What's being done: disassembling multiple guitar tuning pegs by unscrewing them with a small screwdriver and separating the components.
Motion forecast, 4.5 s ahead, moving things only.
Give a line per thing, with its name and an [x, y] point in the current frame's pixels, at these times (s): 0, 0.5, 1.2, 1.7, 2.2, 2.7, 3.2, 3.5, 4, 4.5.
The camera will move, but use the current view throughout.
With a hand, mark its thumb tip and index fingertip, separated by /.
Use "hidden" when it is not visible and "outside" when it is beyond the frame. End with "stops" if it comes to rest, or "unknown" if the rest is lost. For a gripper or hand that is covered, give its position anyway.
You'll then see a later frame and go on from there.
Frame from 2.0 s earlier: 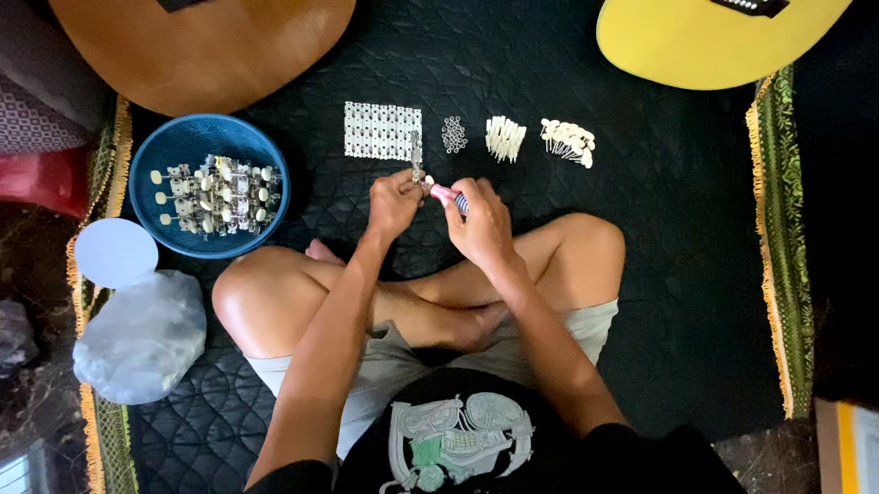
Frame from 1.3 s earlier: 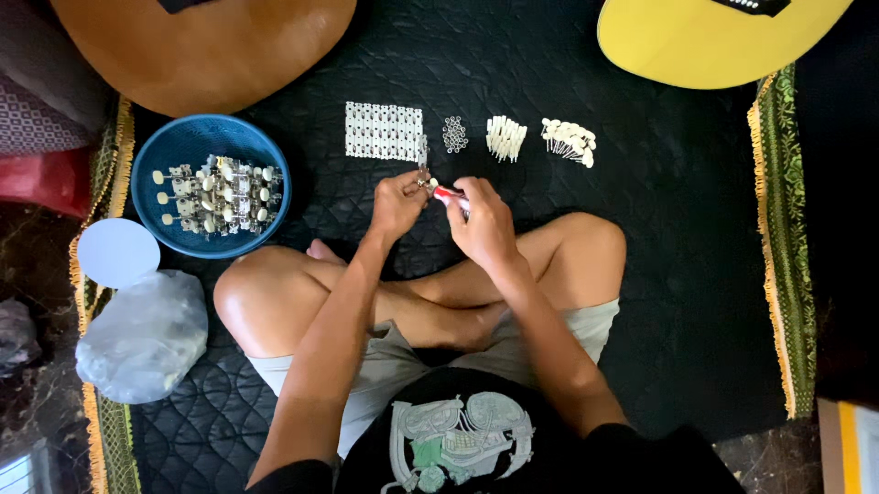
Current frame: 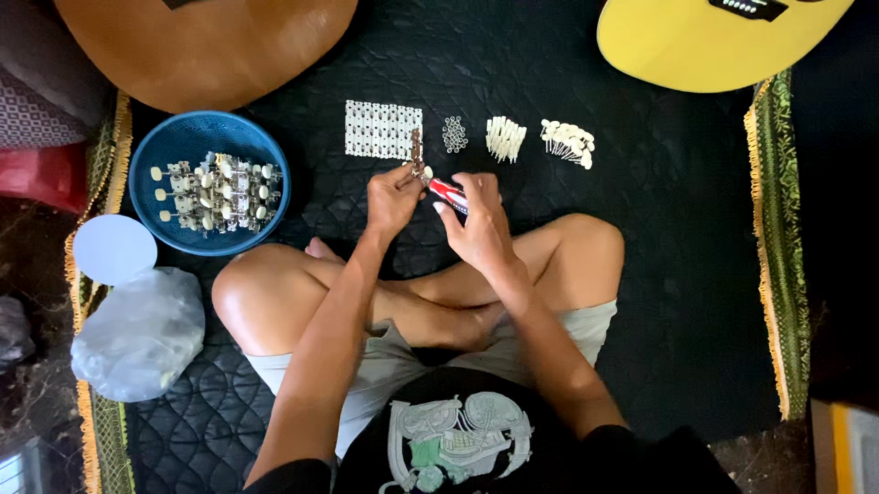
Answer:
small screwdriver with flag-pattern handle: [445, 192] [446, 192] [446, 192] [444, 193] [446, 194] [464, 202] [445, 248] stops
metal tuner mounting plate: [416, 152] [416, 149] [419, 153] [418, 153] [415, 150] [407, 143] [418, 158] [422, 165] [438, 174] [435, 171]
tuning key with cream knob: [427, 173] [430, 172] [430, 174] [432, 177] [433, 176] [427, 171] [436, 178] [439, 184] [443, 192] [446, 200]
small metal tuner gear: [416, 173] [419, 172] [419, 174] [421, 175] [420, 173] hidden hidden hidden hidden [466, 151]
left hand: [422, 178]/[423, 159] [424, 178]/[421, 158] [423, 181]/[421, 163] [426, 184]/[426, 166] [428, 184]/[428, 168] [423, 177]/[421, 165] [431, 183]/[429, 172] [437, 193]/[435, 180] [442, 214]/[445, 197] [446, 205]/[442, 193]
right hand: [444, 205]/[449, 182] [449, 193]/[460, 185] [451, 204]/[446, 188] [455, 209]/[448, 195] [455, 208]/[448, 193] [468, 212]/[470, 197] [454, 200]/[449, 198] [434, 197]/[425, 186] [446, 200]/[442, 196] [464, 150]/[465, 151]

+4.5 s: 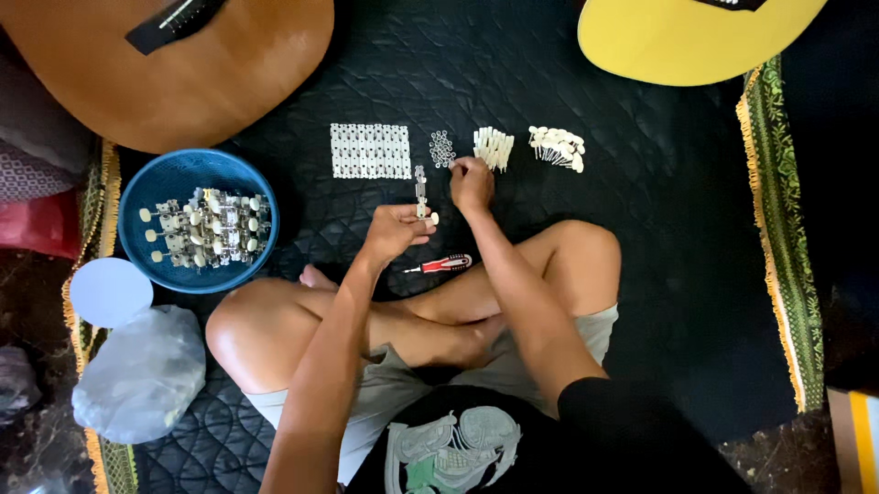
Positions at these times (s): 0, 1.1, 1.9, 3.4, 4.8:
tuning key with cream knob: [434, 218] [442, 223] [439, 216] hidden [601, 150]
right hand: [450, 163]/[451, 164] [426, 207]/[428, 203] [502, 133]/[500, 126] [436, 215]/[433, 212] [612, 145]/[602, 140]

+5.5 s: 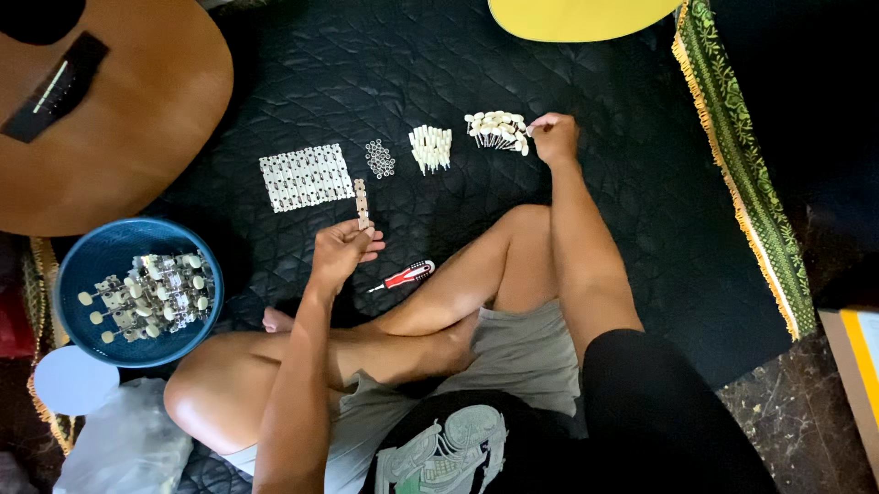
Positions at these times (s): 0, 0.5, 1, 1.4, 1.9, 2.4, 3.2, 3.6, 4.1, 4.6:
metal tuner mounting plate: [361, 203] [358, 202] [352, 205] [368, 178] [350, 165] [346, 169] stops
left hand: [372, 230]/[374, 225] [370, 229]/[370, 222] [366, 234]/[366, 226] [367, 245]/[361, 241] [365, 254]/[353, 252] [367, 257]/[354, 256] [363, 256]/[354, 257] [366, 261]/[354, 259] [366, 260]/[357, 256] [367, 260]/[358, 254]
right hand: [537, 127]/[531, 121] [536, 117]/[530, 112] [358, 225]/[351, 219] [371, 189]/[369, 186] [359, 180]/[357, 175] [357, 194]/[352, 183] [367, 231]/[368, 216] [395, 268]/[404, 253] [392, 259]/[408, 248] [390, 259]/[405, 252]

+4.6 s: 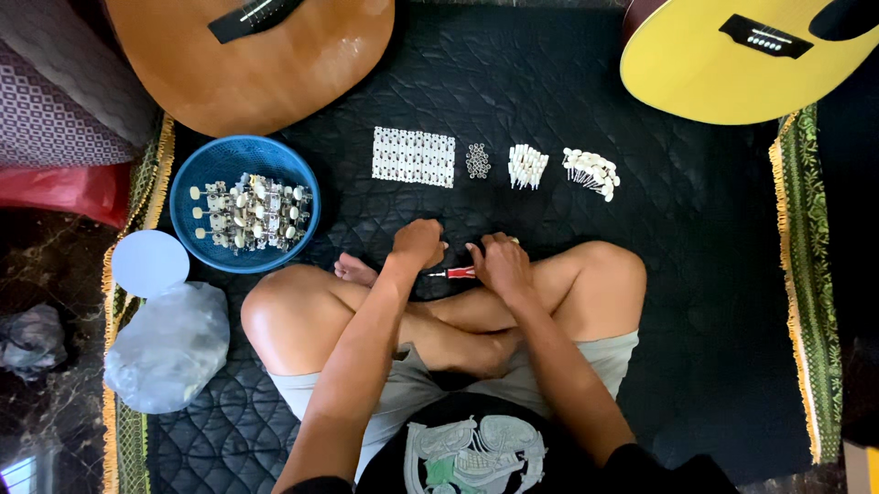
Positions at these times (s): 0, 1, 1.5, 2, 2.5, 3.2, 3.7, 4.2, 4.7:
left hand: [446, 244]/[436, 237] [445, 248]/[437, 238] [444, 246]/[437, 239] [440, 242]/[434, 238] [433, 223]/[426, 220] [440, 199]/[446, 212] [446, 199]/[448, 205] [454, 199]/[455, 206] [460, 194]/[461, 201]
right hand: [471, 249]/[483, 248] [471, 253]/[483, 248] [472, 251]/[484, 247] [473, 228]/[480, 227] [292, 190]/[285, 191] [284, 197]/[284, 189] [284, 202]/[268, 191] [286, 202]/[272, 195] [292, 195]/[270, 186]

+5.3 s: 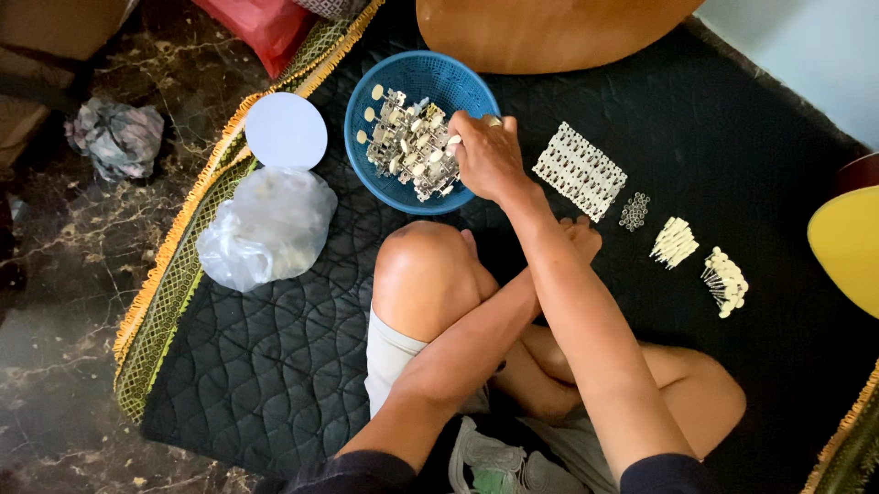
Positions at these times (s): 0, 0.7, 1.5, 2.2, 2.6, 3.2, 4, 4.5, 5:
small screwdriver with flag-pattern handle: [553, 306] [553, 306] [553, 306] [553, 306] [557, 307] [643, 289] [650, 309] [633, 287] [627, 298]
three-knob guitar tuner assembly: [455, 143] [450, 134] [635, 295] [615, 272] [623, 261] [629, 286] [661, 298] [651, 288] [641, 270]
left hand: [587, 233]/[583, 240] [590, 237]/[583, 236] [639, 237]/[630, 247] [602, 287]/[611, 267] [604, 272]/[615, 244] [614, 287]/[622, 264] [632, 292]/[651, 251] [641, 268]/[659, 254] [630, 257]/[642, 238]
right hand: [453, 149]/[454, 140] [449, 140]/[448, 133] [659, 291]/[667, 278] [648, 294]/[660, 280] [570, 325]/[571, 315] [638, 300]/[653, 293] [657, 309]/[664, 319] [635, 294]/[634, 293] [640, 316]/[658, 305]

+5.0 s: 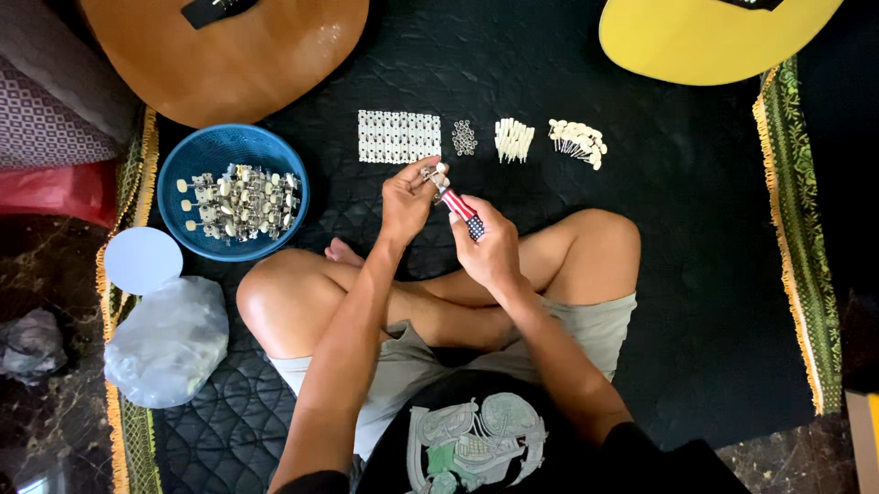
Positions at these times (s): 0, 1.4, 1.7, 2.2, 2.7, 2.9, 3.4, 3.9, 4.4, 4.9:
small screwdriver with flag-pattern handle: [459, 207] [439, 209] [443, 220] stops
three-knob guitar tuner assembly: [435, 180] [411, 181] [418, 203] stops
left hand: [443, 175]/[439, 156] [411, 190]/[419, 169] [419, 206]/[424, 187] [417, 207]/[422, 189] [414, 205]/[420, 186] [410, 204]/[417, 186] [416, 207]/[424, 187] stops
right hand: [452, 214]/[459, 196] [452, 217]/[437, 194] [443, 226]/[451, 206] [450, 216]/[453, 208] [441, 217]/[456, 193] [446, 215]/[450, 205] [448, 216]/[457, 197] [449, 214]/[453, 205] [438, 220]/[453, 193] [444, 222]/[451, 204]

